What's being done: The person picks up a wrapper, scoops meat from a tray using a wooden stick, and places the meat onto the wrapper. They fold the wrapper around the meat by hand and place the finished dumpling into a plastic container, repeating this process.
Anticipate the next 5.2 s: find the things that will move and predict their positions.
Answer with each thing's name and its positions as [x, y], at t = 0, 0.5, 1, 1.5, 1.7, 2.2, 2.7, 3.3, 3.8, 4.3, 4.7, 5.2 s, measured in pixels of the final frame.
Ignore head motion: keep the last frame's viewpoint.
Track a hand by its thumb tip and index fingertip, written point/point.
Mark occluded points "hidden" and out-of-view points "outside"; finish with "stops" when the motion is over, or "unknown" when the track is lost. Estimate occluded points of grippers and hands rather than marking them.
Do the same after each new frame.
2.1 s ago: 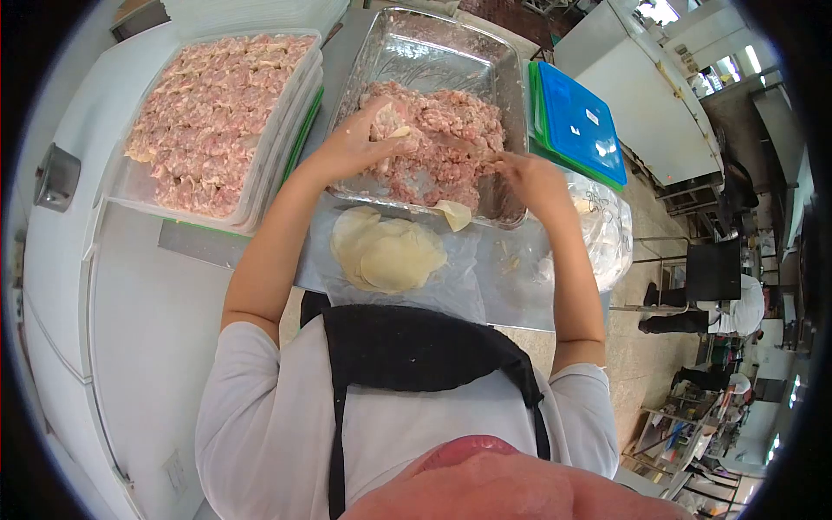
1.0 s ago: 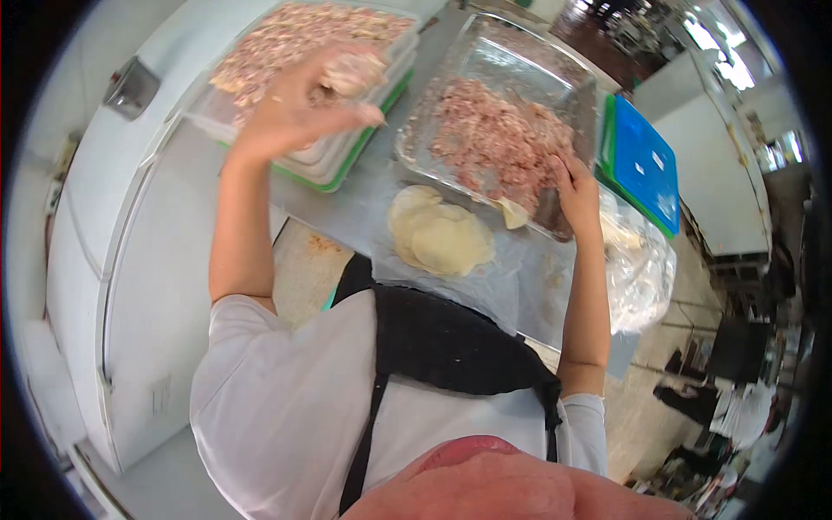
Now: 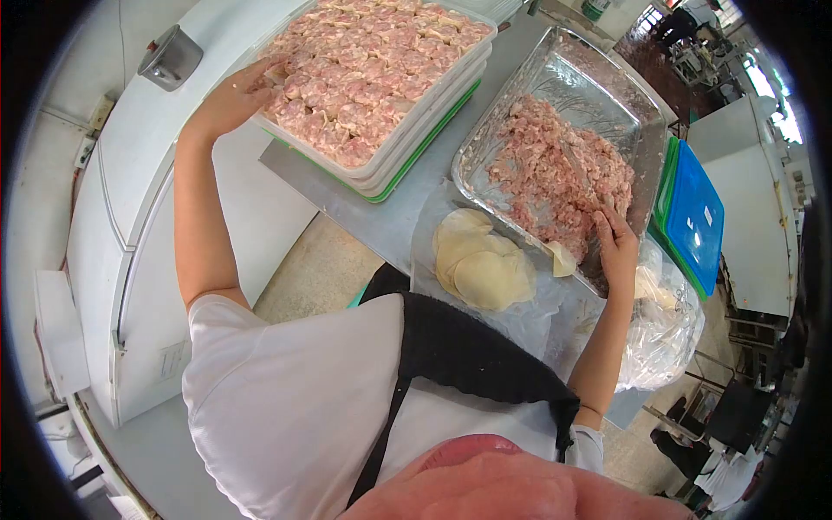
flat wooden stick: [584, 178] [591, 181] [609, 200] [584, 232] [556, 244] [566, 223] [514, 211] [590, 168] [572, 152] [585, 186] [596, 194] [621, 210]
round dumpling wrapper: [562, 259] [562, 259] [569, 258] [520, 157] [511, 190] [451, 254] [442, 267] [565, 142] [539, 127] [543, 154] [546, 156] [559, 159]
left hand: [270, 88]/[279, 50] [277, 75]/[287, 41] [559, 272]/[575, 260] [518, 110]/[540, 127] [505, 184]/[521, 171] [455, 241]/[471, 248] [463, 252]/[463, 262] [534, 81]/[582, 106] [518, 73]/[553, 100] [568, 182]/[594, 136] [577, 200]/[565, 178] [581, 196]/[594, 165]
right hand: [598, 213]/[600, 204] [598, 216]/[600, 202] [632, 230]/[634, 218] [619, 242]/[619, 247] [581, 252]/[586, 258] [589, 236]/[595, 240] [530, 218]/[541, 228] [600, 214]/[603, 201] [600, 215]/[602, 198] [613, 237]/[605, 221] [612, 234]/[614, 208] [639, 261]/[633, 239]

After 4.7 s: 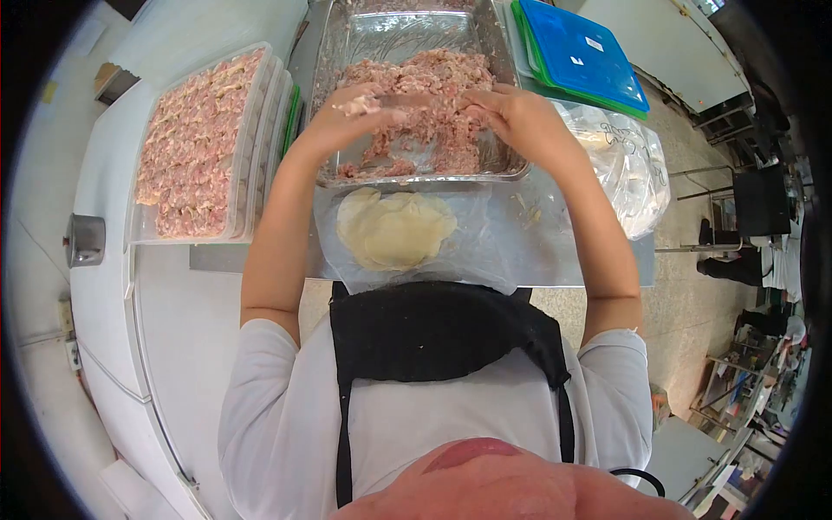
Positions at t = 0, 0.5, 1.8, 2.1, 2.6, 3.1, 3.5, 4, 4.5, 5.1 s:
flat wooden stick: [426, 100] [444, 96] [428, 102] [429, 102] [424, 106] [428, 108] [458, 113] [469, 160] [422, 167] [378, 161]
round dumpling wrapper: [361, 107] [368, 100] [136, 222] [143, 204] [144, 201] [145, 211] hidden hidden hidden hidden
round dumpling wrapper: hidden hidden hidden hidden hidden hidden hidden hidden [380, 211] [361, 215]
left hand: [404, 120]/[389, 110] [398, 115]/[395, 81] [140, 224]/[122, 200] [153, 213]/[135, 178] [152, 210]/[140, 171] [139, 219]/[131, 181] [137, 208]/[134, 177] [388, 243]/[399, 226] [366, 221]/[373, 203] [355, 211]/[359, 196]
right hand: [467, 121]/[456, 99] [497, 124]/[484, 109] [466, 118]/[462, 104] [462, 121]/[462, 106] [459, 122]/[460, 110] [457, 120]/[459, 110] [506, 116]/[491, 106] [495, 156]/[505, 157] [448, 160]/[462, 162] [402, 159]/[415, 160]

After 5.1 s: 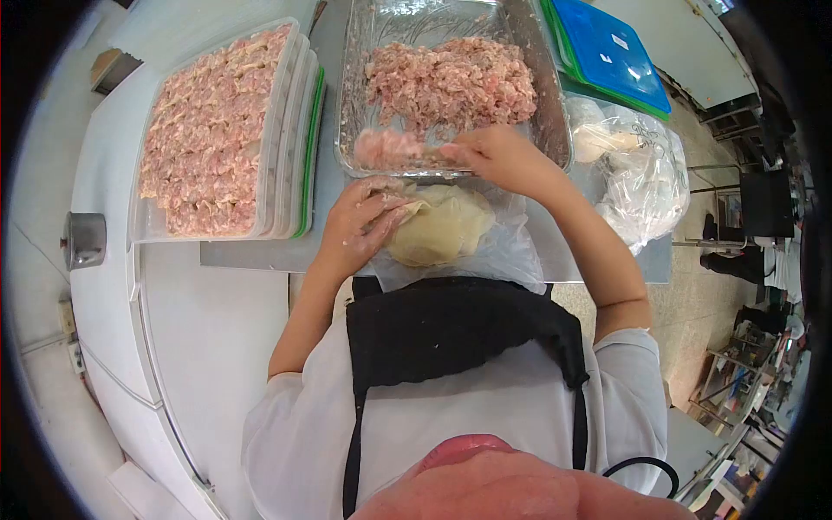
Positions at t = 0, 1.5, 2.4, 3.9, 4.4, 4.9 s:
flat wooden stick: [422, 152] [455, 75] [467, 81] [453, 114] [489, 80] [452, 114]
round dumpling wrapper: [407, 211] [419, 95] [394, 59] [403, 114] [399, 69] [410, 103]
left hand: [399, 206]/[404, 190] [381, 54]/[413, 43] [392, 54]/[385, 28] [430, 125]/[436, 85] [423, 101]/[399, 36] [430, 121]/[436, 91]
right hand: [451, 152]/[460, 153] [480, 105]/[471, 97] [514, 99]/[501, 99] [502, 137]/[491, 116] [536, 115]/[530, 102] [510, 136]/[499, 120]

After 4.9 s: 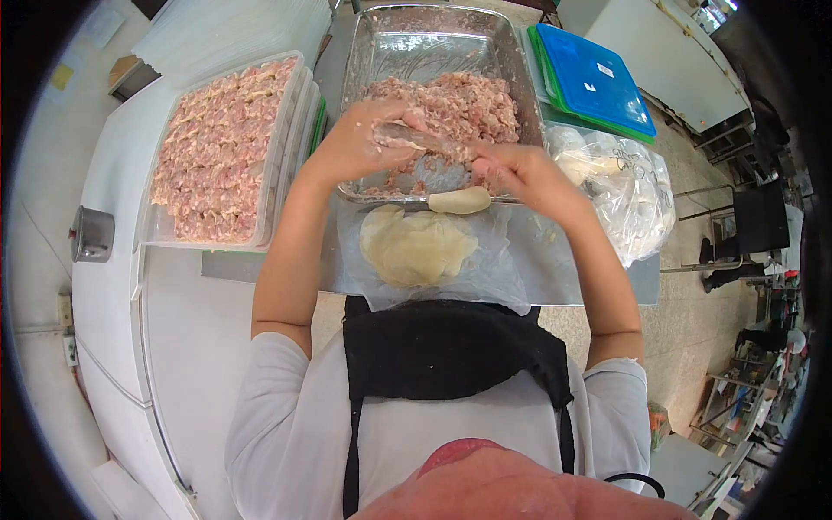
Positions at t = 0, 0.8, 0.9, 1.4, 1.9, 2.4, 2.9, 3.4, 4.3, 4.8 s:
flat wooden stick: [432, 143] [460, 117] [473, 102] [436, 119] [448, 128] [447, 116] [447, 115] [447, 117] [518, 174] [459, 177]
round dumpling wrapper: [394, 133] [393, 119] [384, 124] [384, 127] [283, 140] [156, 228] [159, 213] [157, 214] hidden hidden
round dumpling wrapper: [459, 200] [459, 200] [459, 200] [459, 200] [459, 200] [459, 200] [459, 200] [459, 200] [450, 185] [349, 133]
left hand: [411, 149]/[416, 122] [417, 134]/[400, 105] [411, 134]/[396, 98] [415, 140]/[406, 109] [315, 164]/[303, 126] [161, 226]/[137, 201] [163, 227]/[151, 192] [158, 224]/[149, 194] [449, 176]/[451, 160] [322, 119]/[344, 111]
right hand: [483, 161]/[475, 147] [501, 135]/[499, 121] [505, 131]/[502, 120] [494, 134]/[491, 116] [493, 142]/[487, 125] [482, 135]/[482, 125] [481, 136]/[482, 125] [480, 136]/[482, 125] [543, 168]/[556, 171] [478, 171]/[495, 175]

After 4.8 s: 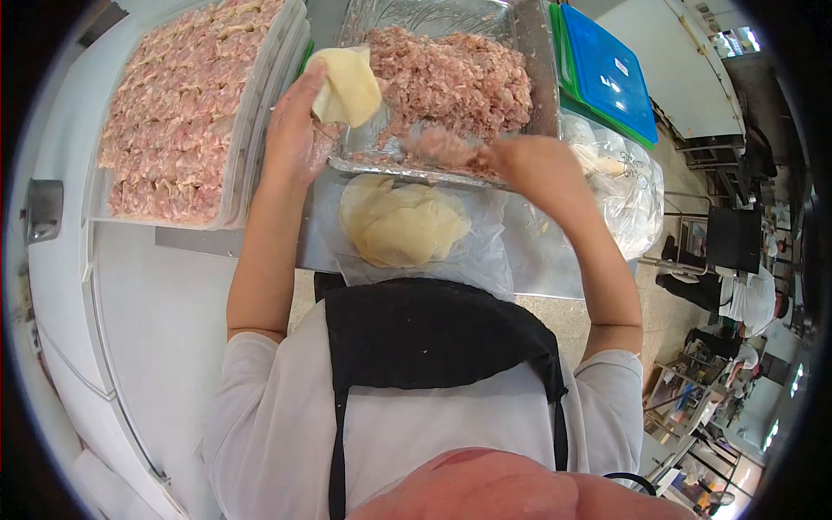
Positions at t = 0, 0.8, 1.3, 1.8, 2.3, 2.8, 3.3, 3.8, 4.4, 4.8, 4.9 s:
flat wooden stick: [468, 155] [407, 152] [515, 58] [431, 88] [493, 47] [480, 126] [503, 97] [499, 88] [477, 107] [468, 93] [471, 101]
round dumpling wrapper: [346, 86] [419, 199] [442, 61] [376, 59] [389, 30] [424, 95] [415, 56] [415, 79] [415, 82] [409, 86] [417, 89]
left hand: [318, 66]/[345, 58] [422, 201]/[425, 188] [409, 25]/[443, 29] [297, 25]/[373, 18] [422, 48]/outside [449, 139]/[452, 100] [424, 92]/[426, 22] [442, 103]/[432, 66] [458, 118]/[448, 80] [441, 116]/[431, 79] [448, 122]/[443, 79]
right hand: [493, 154]/[508, 159] [432, 152]/[447, 152] [536, 88]/[509, 90] [484, 117]/[474, 90] [554, 107]/[526, 104] [519, 151]/[506, 125] [540, 127]/[536, 109] [550, 142]/[550, 115] [517, 147]/[499, 156] [536, 142]/[534, 121] [543, 145]/[541, 120]

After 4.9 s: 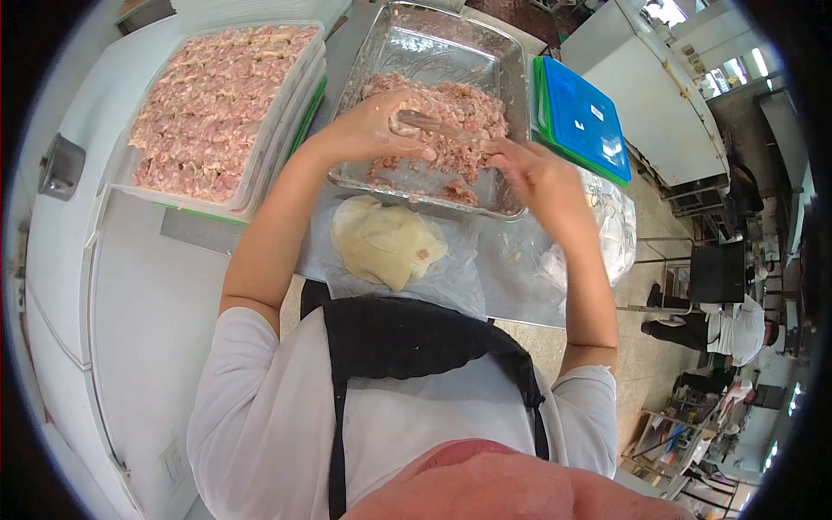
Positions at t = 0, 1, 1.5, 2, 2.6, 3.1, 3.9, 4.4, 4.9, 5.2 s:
flat wooden stick: [445, 129] [446, 129] [445, 132] [450, 122] [462, 128] [478, 109] [420, 180] [428, 175] [451, 174] [383, 180]
round dumpling wrapper: [406, 122] [123, 155] [131, 153] hidden hidden hidden hidden hidden hidden hidden
round dumpling wrapper: hidden hidden hidden hidden [422, 257] [410, 194] [336, 133] [358, 91] [360, 92] [344, 86]
left hand: [427, 146]/[426, 113] [123, 158]/[104, 127] [138, 153]/[129, 107] [122, 149]/[134, 103] [427, 258]/[437, 254] [426, 188]/[441, 179] [323, 114]/[332, 106] [351, 79]/[355, 72] [355, 84]/[356, 74] [340, 76]/[346, 64]
right hand: [502, 162]/[501, 144] [474, 150]/[474, 139] [470, 151]/[473, 143] [478, 148]/[479, 138] [479, 149]/[478, 140] [490, 140]/[489, 131] [459, 173]/[471, 178] [465, 186]/[467, 188] [474, 175]/[486, 178] [414, 187]/[421, 193]

